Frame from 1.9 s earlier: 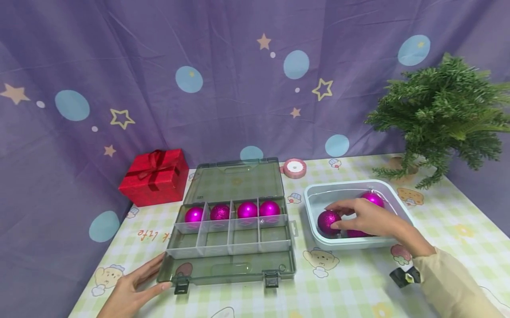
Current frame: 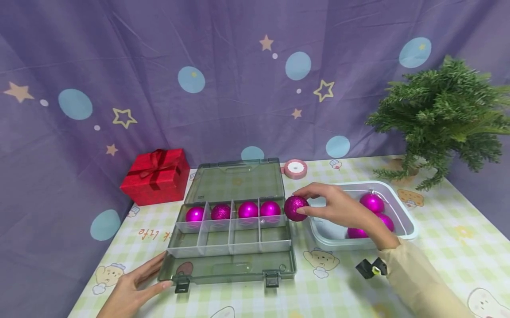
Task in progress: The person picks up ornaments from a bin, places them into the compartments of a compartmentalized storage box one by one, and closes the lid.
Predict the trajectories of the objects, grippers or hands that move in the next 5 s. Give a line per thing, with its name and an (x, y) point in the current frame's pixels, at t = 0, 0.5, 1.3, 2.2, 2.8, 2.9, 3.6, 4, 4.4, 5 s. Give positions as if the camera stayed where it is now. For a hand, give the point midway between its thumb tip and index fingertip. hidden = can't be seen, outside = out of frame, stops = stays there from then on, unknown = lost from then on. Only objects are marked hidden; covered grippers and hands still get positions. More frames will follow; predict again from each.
glittery magenta ball ornament: (296, 208) (278, 215) (276, 231) stops
smooth magenta ball ornament: (357, 232) (357, 232) (357, 232) (357, 232) (357, 232) (357, 232) (359, 229) (356, 226) (348, 212) (326, 205)
right hand: (292, 203) (272, 210) (270, 212) (319, 199) (348, 211) (349, 214) (351, 230) (348, 224) (345, 208) (323, 201)

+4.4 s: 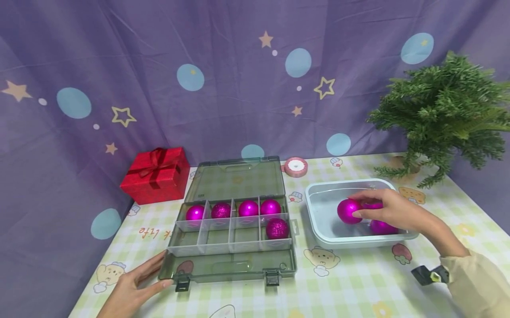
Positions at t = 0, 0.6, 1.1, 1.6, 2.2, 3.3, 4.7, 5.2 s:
smooth magenta ball ornament: (349, 211) (327, 204) (308, 204) (308, 205) (288, 204) (247, 217) (248, 232) (248, 232)
right hand: (346, 207) (324, 199) (304, 198) (304, 201) (283, 199) (239, 214) (268, 203) (306, 199)

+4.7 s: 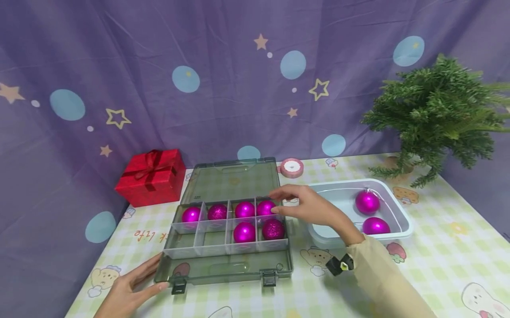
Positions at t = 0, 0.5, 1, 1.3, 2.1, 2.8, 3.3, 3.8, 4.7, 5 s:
smooth magenta ball ornament: (367, 202) (367, 202) (367, 202) (365, 202) (364, 200) (361, 202) (353, 203) (343, 199) (301, 205) (286, 207)
right hand: (264, 204) (302, 200) (345, 196) (355, 195) (354, 199) (355, 204) (346, 204) (338, 197) (297, 204) (282, 206)

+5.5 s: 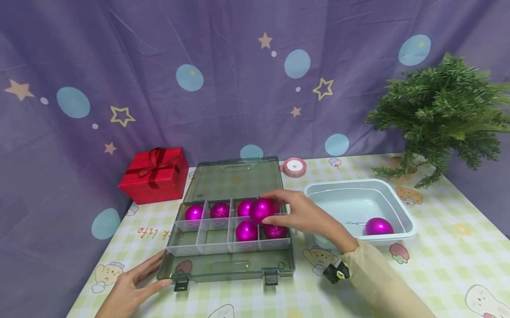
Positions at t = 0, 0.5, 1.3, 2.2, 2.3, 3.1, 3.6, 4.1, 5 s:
smooth magenta ball ornament: (262, 211) (240, 216) (225, 218) (213, 234) stops
right hand: (256, 210) (232, 215) (218, 218) (210, 221) (211, 219) (273, 203) (318, 199) (353, 203) (367, 219)

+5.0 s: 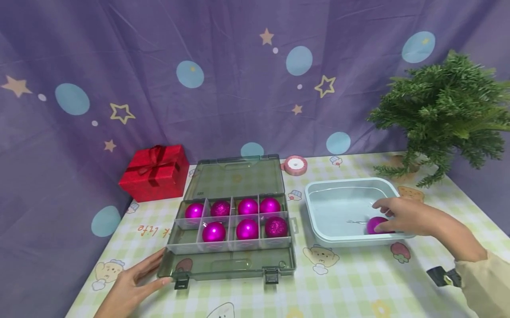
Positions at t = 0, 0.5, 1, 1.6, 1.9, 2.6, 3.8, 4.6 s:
smooth magenta ball ornament: (379, 226) (375, 224) (365, 208) (339, 199) (320, 194) (275, 195) (213, 210) (191, 220)
right hand: (368, 218) (365, 226) (359, 204) (333, 197) (316, 192) (271, 192) (204, 207) (182, 219)

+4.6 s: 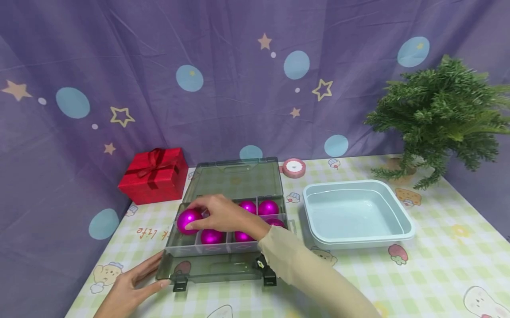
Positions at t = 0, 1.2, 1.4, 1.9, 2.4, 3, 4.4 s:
smooth magenta ball ornament: (190, 222) (185, 236) stops
left hand: (163, 263) (163, 262) (163, 263) (161, 265) (156, 229) (161, 181) (171, 177)
right hand: (181, 221) (177, 225) (180, 223) (200, 214) (242, 184) (273, 165) (268, 163)

